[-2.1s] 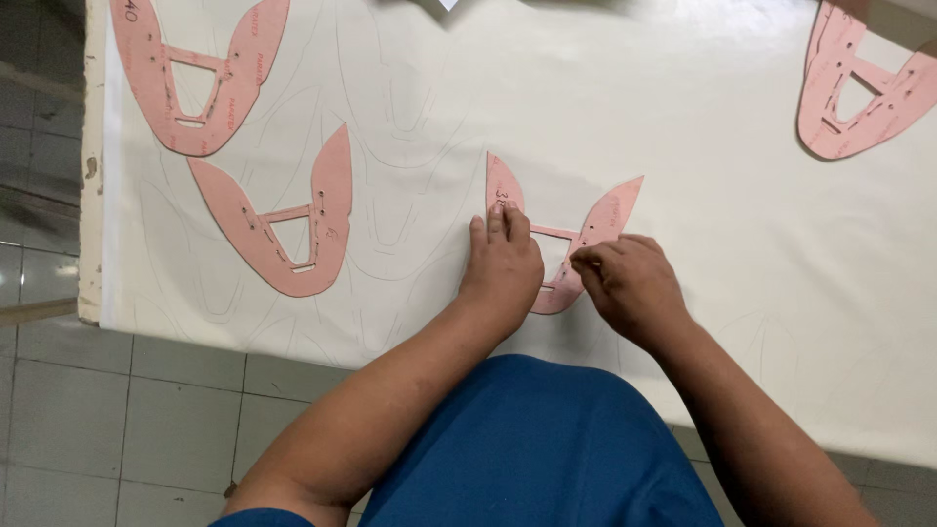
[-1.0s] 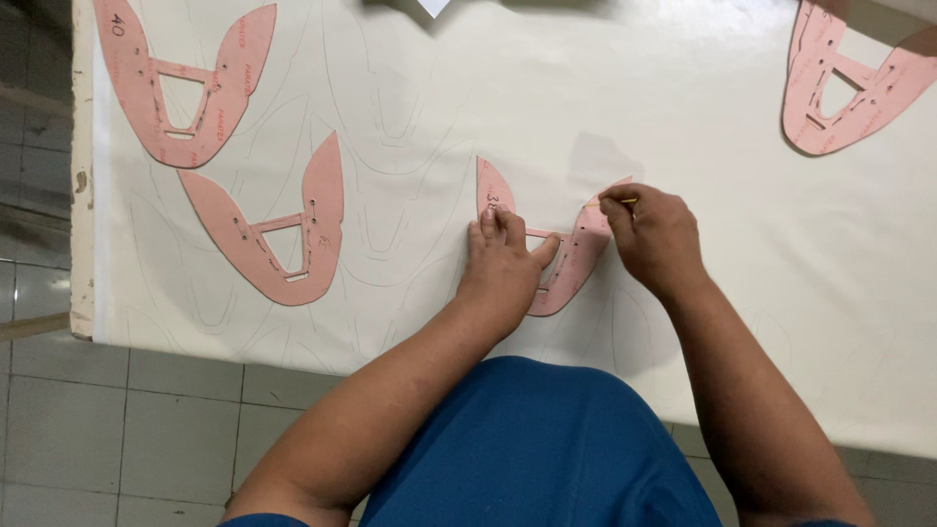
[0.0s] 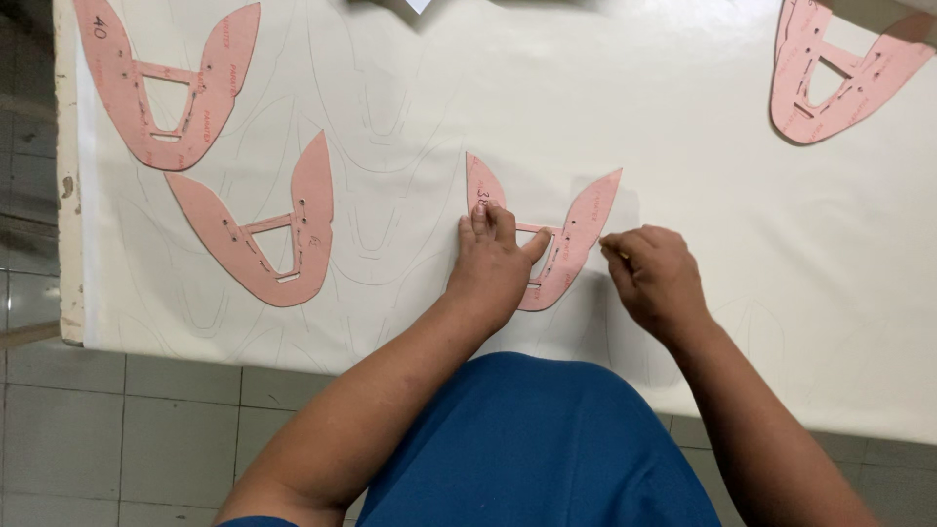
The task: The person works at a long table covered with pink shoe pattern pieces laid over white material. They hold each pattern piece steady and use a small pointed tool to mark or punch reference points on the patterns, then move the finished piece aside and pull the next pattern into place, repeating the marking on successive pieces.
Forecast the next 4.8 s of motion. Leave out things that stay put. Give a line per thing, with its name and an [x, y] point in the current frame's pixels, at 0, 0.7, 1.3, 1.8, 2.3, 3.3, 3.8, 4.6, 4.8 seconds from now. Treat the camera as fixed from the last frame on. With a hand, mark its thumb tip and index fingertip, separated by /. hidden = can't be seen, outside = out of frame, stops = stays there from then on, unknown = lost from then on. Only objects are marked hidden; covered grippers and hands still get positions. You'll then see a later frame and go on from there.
pink shoe pattern marked 38: [543, 230] [544, 228] [553, 225] [556, 211] [555, 213] [548, 216] stops
thin yellow marking tool: [615, 249] [522, 308] [578, 235] [503, 261] [484, 162] [551, 266] [550, 273] [588, 252] [573, 262]
left hand: [510, 265]/[544, 225] [500, 251]/[508, 228] [522, 257]/[515, 229] [572, 270]/[556, 241] [537, 266]/[534, 231] [504, 253]/[507, 232] stops
right hand: [610, 254]/[609, 247] [528, 319]/[517, 309] [585, 253]/[577, 236] [504, 271]/[500, 274] [486, 162]/[484, 168] [557, 269]/[553, 262] [553, 281]/[550, 272] [577, 255]/[576, 249] [563, 270]/[567, 255]

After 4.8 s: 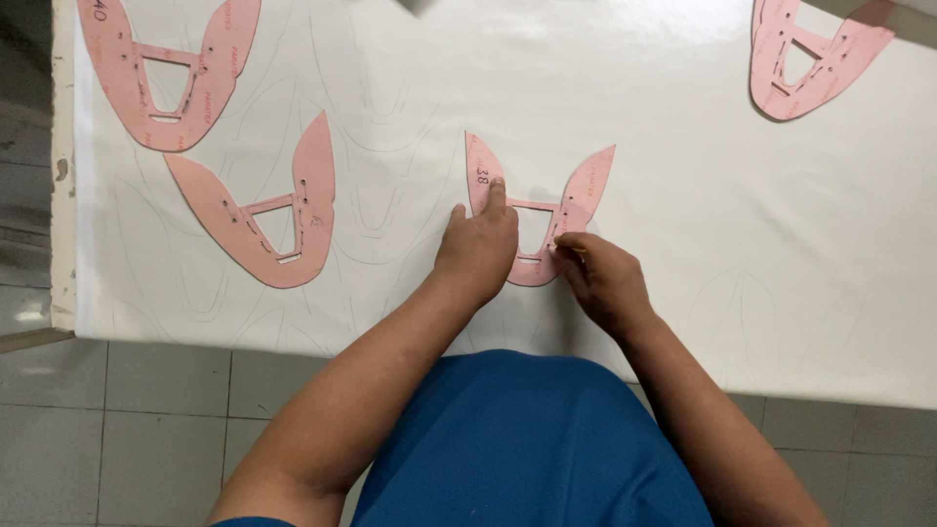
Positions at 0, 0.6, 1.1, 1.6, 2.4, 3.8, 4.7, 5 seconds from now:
thin yellow marking tool: [568, 249] [573, 234] [545, 244] [530, 259] [539, 216] [606, 208] [585, 226] [649, 192]
left hand: [496, 240]/[497, 221] [496, 254]/[497, 218] [505, 266]/[501, 222] [505, 266]/[502, 225] [506, 267]/[495, 238] [504, 264]/[516, 213] stops
right hand: [559, 257]/[561, 242] [565, 240]/[566, 230] [538, 252]/[531, 240] [532, 271]/[527, 260] [529, 220]/[522, 214] [592, 211]/[591, 207] [571, 230]/[577, 222] [634, 198]/[617, 192]

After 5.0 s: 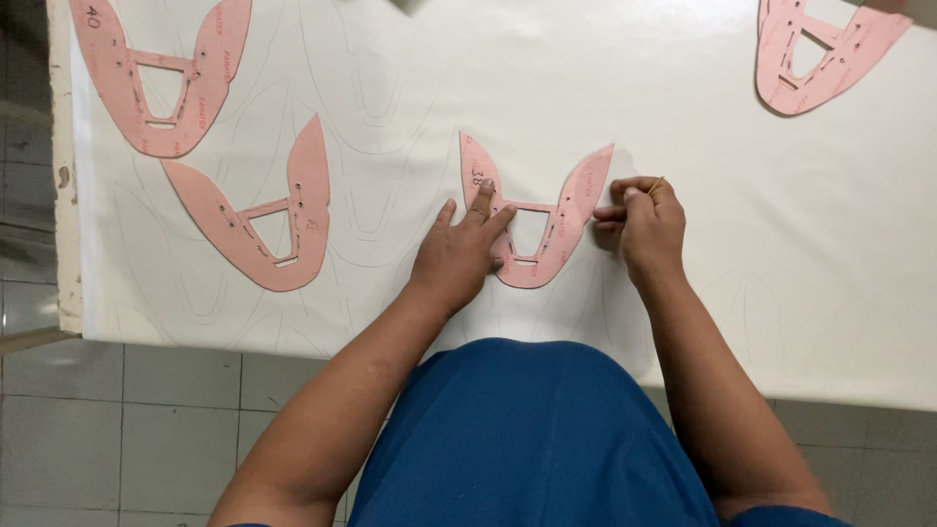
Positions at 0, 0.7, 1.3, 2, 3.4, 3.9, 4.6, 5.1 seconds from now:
pink shoe pattern marked 38: [534, 209] [771, 193] [607, 143] [547, 129] stops
thin yellow marking tool: [653, 187] hidden hidden [634, 119] hidden hidden hidden hidden
left hand: [501, 263]/[511, 207] [444, 288]/[435, 253] [462, 241]/[467, 222] [495, 164]/[486, 105] stops
right hand: [637, 194]/[621, 188] [838, 190]/[835, 184] [623, 200]/[645, 163] [606, 145]/[627, 105] [608, 136]/[626, 92] stops

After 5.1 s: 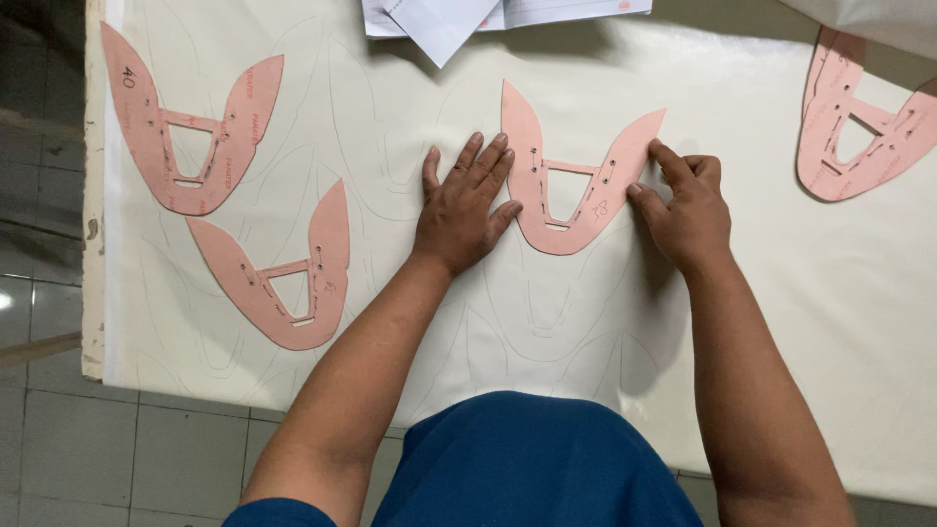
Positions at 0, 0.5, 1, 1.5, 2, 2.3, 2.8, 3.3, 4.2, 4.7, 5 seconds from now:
thin yellow marking tool: hidden hidden hidden hidden hidden hidden hidden hidden hidden [559, 115] [516, 175]
left hand: [517, 205]/[509, 154] [518, 207]/[506, 156] [518, 209]/[507, 158] [517, 208]/[507, 157] [519, 211]/[521, 174] [519, 212]/[521, 175] [518, 211]/[520, 176] [517, 211]/[521, 175] [524, 216]/[526, 190] [554, 205]/[549, 154] [569, 223]/[563, 178]
right hand: [633, 190]/[654, 146] [634, 190]/[654, 146] [632, 190]/[653, 146] [630, 191]/[654, 148] [632, 191]/[654, 148] [632, 192]/[654, 147] [631, 193]/[654, 147] [633, 192]/[654, 147] [635, 192]/[656, 150] [572, 127]/[564, 123] [513, 174]/[516, 181]

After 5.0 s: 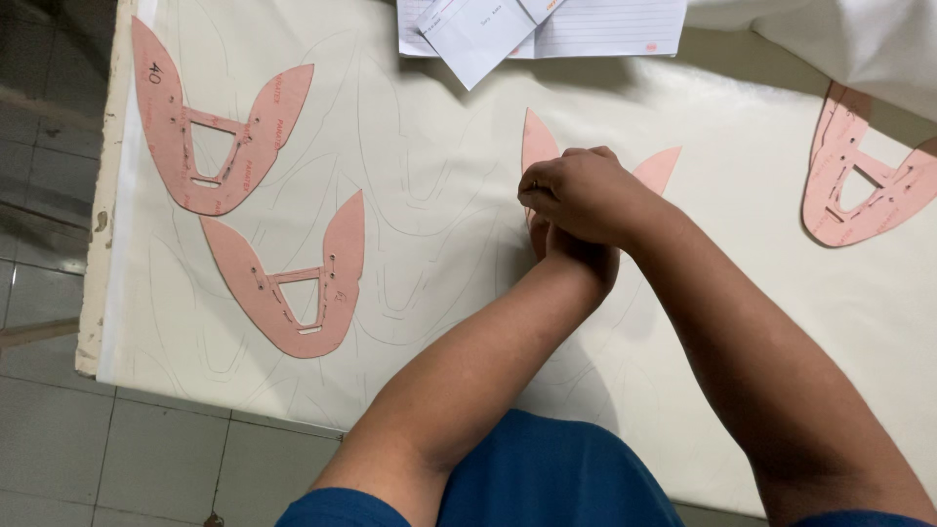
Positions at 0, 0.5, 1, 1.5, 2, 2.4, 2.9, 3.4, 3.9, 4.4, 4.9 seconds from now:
thin yellow marking tool: [527, 196] [529, 137] [538, 100] [581, 193] [589, 187] [592, 194] [588, 251] [635, 196] [647, 183] [703, 144] [655, 233]
left hand: [573, 246]/[570, 201] [562, 238]/[564, 186] [555, 249]/[560, 187] [549, 228]/[543, 203] [544, 243]/[549, 201] [548, 256]/[550, 186] [534, 239]/[546, 187] [543, 245]/[580, 189] [543, 248]/[591, 199] stops
right hand: [525, 195]/[527, 201] [529, 121]/[530, 128] [537, 81]/[537, 89] [586, 193]/[582, 192] [586, 187]/[584, 183] [591, 191]/[588, 188] [593, 254]/[591, 250] [637, 195]/[636, 196] [645, 182]/[644, 182] [704, 142]/[702, 144] [652, 236]/[651, 231]

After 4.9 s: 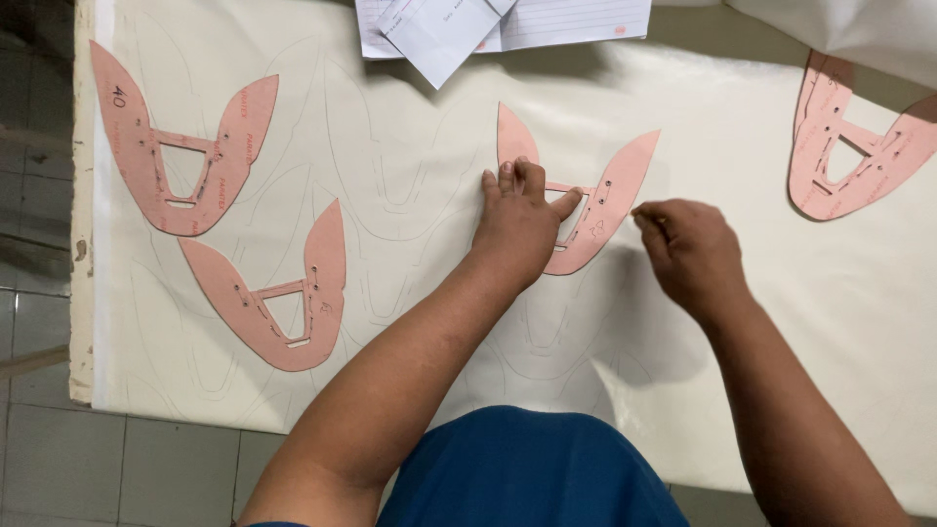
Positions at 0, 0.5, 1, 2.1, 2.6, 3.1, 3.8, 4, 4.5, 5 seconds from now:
thin yellow marking tool: [644, 218] [552, 273] [635, 215] [523, 167] [618, 113] [645, 181] [626, 197] [633, 195] [602, 221] [599, 226]
left hand: [526, 238]/[577, 186] [536, 235]/[564, 195] [553, 246]/[572, 173] [583, 242]/[588, 210] [563, 211]/[557, 174] [519, 232]/[518, 176] [518, 230]/[525, 171] [516, 229]/[521, 177] [524, 238]/[523, 175] [524, 238]/[523, 177]
right hand: [641, 221]/[640, 216] [551, 280]/[545, 272] [629, 223]/[626, 213] [524, 171]/[521, 179] [613, 109]/[608, 104] [648, 181]/[642, 175] [622, 199]/[623, 194] [631, 198]/[631, 193] [598, 223]/[599, 218] [595, 229]/[598, 227]

